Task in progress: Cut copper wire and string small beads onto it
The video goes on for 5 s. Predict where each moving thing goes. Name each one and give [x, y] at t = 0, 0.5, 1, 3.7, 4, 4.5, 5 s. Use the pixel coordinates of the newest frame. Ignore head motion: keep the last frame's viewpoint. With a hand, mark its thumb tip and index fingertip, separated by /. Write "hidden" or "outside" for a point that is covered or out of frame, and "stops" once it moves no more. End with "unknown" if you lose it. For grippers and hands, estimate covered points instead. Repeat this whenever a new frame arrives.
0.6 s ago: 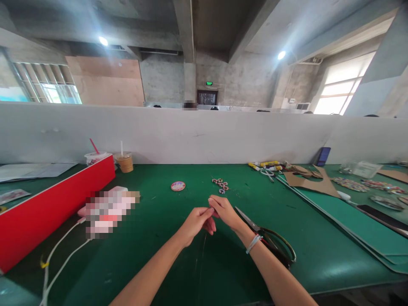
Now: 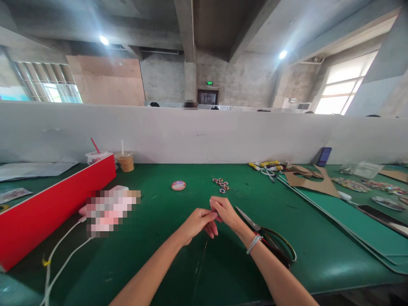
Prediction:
thin copper wire: [205, 247] [204, 248] [206, 256] [214, 223] [216, 233] [220, 239] [199, 205]
left hand: [219, 212]/[221, 222] [221, 213]/[221, 229] [223, 221]/[222, 238] unknown
right hand: [211, 200]/[215, 210] [218, 192]/[221, 201] [222, 190]/[226, 196] [215, 193]/[220, 204] [210, 198]/[214, 209] [210, 197]/[208, 207] [201, 208]/[203, 214]

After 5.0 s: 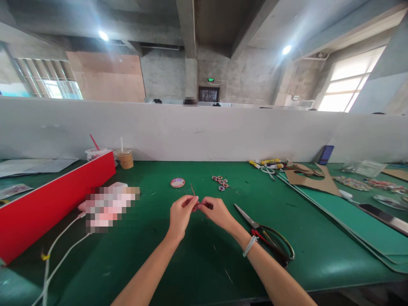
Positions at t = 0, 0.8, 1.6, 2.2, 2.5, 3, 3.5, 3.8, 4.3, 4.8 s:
thin copper wire: [197, 202] [200, 236] [206, 241] [206, 209] [206, 210] [204, 240] [211, 215] [215, 207] [205, 208] [201, 218]
left hand: [198, 197]/[199, 200] [206, 205]/[207, 210] [210, 206]/[211, 212] [208, 207]/[207, 215] [209, 207]/[208, 215] [211, 208]/[211, 216] [213, 211]/[212, 219] [214, 213]/[212, 222] [200, 225]/[199, 238] [194, 241]/[191, 257]
right hand: [199, 205]/[201, 211] [206, 197]/[205, 198] [207, 196]/[206, 199] [206, 199]/[205, 206] [207, 199]/[206, 206] [209, 197]/[208, 203] [215, 190]/[215, 196] [223, 184]/[223, 190] [221, 173]/[221, 177] [223, 168]/[222, 172]

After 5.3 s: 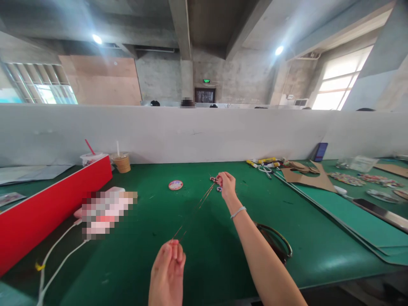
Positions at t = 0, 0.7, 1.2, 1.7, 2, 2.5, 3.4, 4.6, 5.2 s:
thin copper wire: [201, 202] [200, 210] [188, 233] [176, 224] [167, 204] [182, 207] [195, 221] [225, 197] [213, 237]
left hand: [170, 245]/[175, 244] [179, 249]/[185, 259] [188, 245]/[191, 254] [180, 237]/[183, 242] [178, 236]/[178, 236] [172, 223]/[171, 221] [183, 227]/[183, 226] [200, 231]/[200, 242] [187, 241]/[185, 251]
right hand: [220, 174]/[220, 178] [220, 171]/[222, 177] [212, 173]/[206, 177] [176, 223]/[174, 226] [176, 224]/[178, 223] [178, 215]/[182, 217] [212, 210]/[212, 216] [217, 228]/[221, 237] [241, 216]/[246, 222]

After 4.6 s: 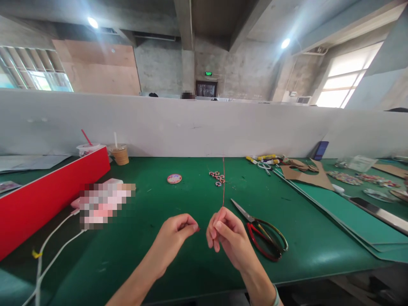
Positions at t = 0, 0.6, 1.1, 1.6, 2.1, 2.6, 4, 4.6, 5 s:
thin copper wire: [224, 191] [210, 230] hidden hidden hidden hidden hidden hidden hidden
large scissors with red and yellow handles: [258, 227] [258, 227] [258, 227] [263, 230] [262, 190] [187, 208] [214, 201] [217, 209] [211, 205]
left hand: [197, 224]/[197, 235] [184, 234]/[182, 243] [174, 234]/[171, 245] [178, 242]/[185, 243] [176, 245]/[185, 243] stops
right hand: [215, 222]/[219, 230] [239, 211]/[244, 216] [249, 189]/[249, 189] [259, 227]/[264, 225] [258, 188]/[262, 192] [188, 203]/[188, 203] [218, 200]/[216, 189] [214, 201]/[216, 200] [208, 189]/[215, 201]

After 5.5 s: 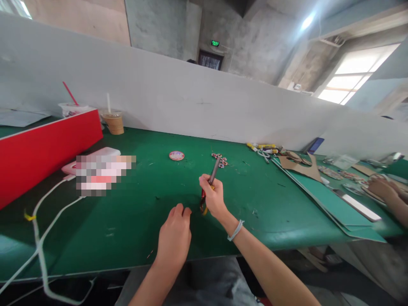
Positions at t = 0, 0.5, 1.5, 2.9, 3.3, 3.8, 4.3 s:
large scissors with red and yellow handles: [210, 184] [219, 190] [219, 188] [223, 186] stops
left hand: [183, 218]/[190, 214] [182, 214]/[188, 216] [188, 187]/[179, 203] [157, 187]/[143, 202] [158, 188]/[144, 206] [153, 192]/[137, 207] [179, 213]/[163, 230]
right hand: [201, 177]/[208, 189] [212, 180]/[216, 195] [210, 179]/[216, 193] [213, 183]/[219, 183] [189, 211]/[186, 211] [205, 220]/[198, 221] [224, 217]/[213, 216]

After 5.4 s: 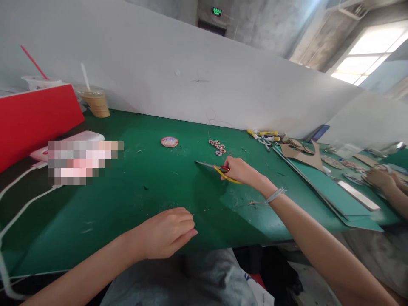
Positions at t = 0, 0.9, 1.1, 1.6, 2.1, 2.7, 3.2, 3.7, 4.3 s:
large scissors with red and yellow handles: [222, 172] [224, 177] [224, 182] [220, 184] [236, 183] [222, 180] [219, 180] [211, 173] [194, 181]
left hand: [194, 233]/[184, 244] [197, 227]/[185, 239] [197, 227]/[185, 239] [196, 224]/[186, 238] [177, 215]/[166, 229] [174, 218]/[162, 234] [173, 213]/[160, 230] [168, 217]/[157, 231] [174, 229]/[164, 242]
right hand: [223, 178]/[227, 171] [208, 184]/[218, 190] [212, 188]/[224, 194] [208, 193]/[218, 198] [218, 191]/[229, 195] [209, 187]/[221, 192] [205, 189]/[218, 192] [198, 182]/[211, 189] [184, 191]/[197, 193]

